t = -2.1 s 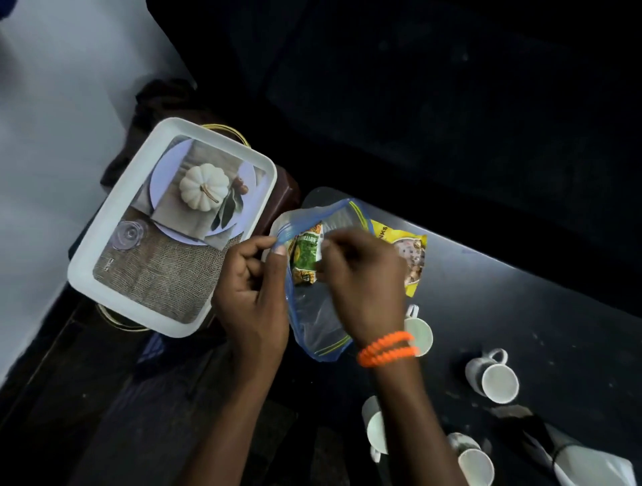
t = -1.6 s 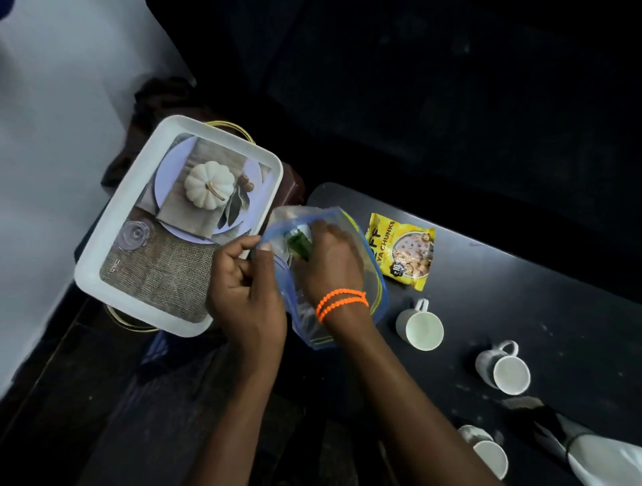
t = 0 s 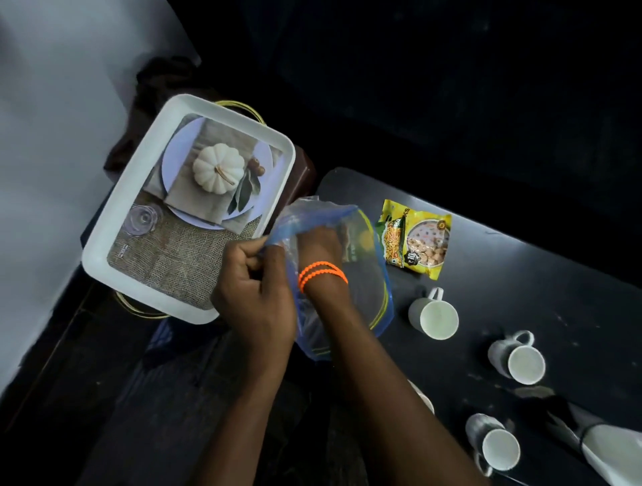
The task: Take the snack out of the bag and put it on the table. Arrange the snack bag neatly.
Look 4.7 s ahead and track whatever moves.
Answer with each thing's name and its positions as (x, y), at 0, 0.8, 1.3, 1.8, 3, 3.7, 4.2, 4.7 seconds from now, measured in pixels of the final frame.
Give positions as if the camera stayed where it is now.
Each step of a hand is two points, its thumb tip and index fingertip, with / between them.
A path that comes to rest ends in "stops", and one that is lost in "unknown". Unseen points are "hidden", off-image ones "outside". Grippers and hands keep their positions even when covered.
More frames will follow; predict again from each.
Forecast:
clear zip bag with blue seal: (336, 276) (297, 267) (364, 278) (437, 289) outside outside outside hidden
brown mixture snack packet: hidden (390, 276) (361, 283) hidden (333, 275) stops
left hand: (271, 244)/(269, 245) (239, 256)/(246, 251) unknown
right hand: (300, 235)/(298, 244) (401, 276)/(404, 268) (377, 285)/(400, 275) (442, 286)/(450, 259) outside outside outside (560, 296)/(602, 268)

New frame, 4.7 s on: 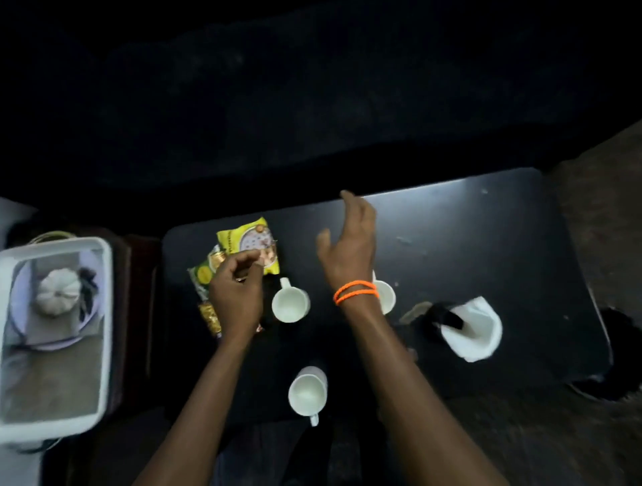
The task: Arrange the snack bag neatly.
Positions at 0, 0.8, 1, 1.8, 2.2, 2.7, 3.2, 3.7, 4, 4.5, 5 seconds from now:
green snack packet: (206, 273) (206, 273) (206, 273) (206, 273) (213, 259) (224, 242) (251, 210) (357, 194) (390, 231) stops
brown mixture snack packet: (213, 317) (218, 321) (243, 278) (323, 233) (322, 234) (322, 234) (322, 234) (322, 234) (322, 234) (322, 234) (313, 234)
left hand: (258, 263)/(259, 254) (198, 313)/(208, 311) (220, 273)/(227, 269) (321, 238)/(311, 212) (211, 252)/(205, 246) (211, 256)/(229, 261) (264, 239)/(257, 224) (360, 234)/(345, 216) (359, 226)/(363, 214) (390, 242)/(394, 209) (240, 241)/(261, 225)
right hand: (326, 237)/(343, 198) (207, 328)/(221, 292) (243, 284)/(260, 245) (326, 244)/(331, 223) (262, 243)/(266, 232) (227, 268)/(235, 261) (257, 234)/(274, 239) (356, 206)/(362, 204) (394, 233)/(410, 226) (394, 241)/(401, 215) (300, 235)/(309, 216)

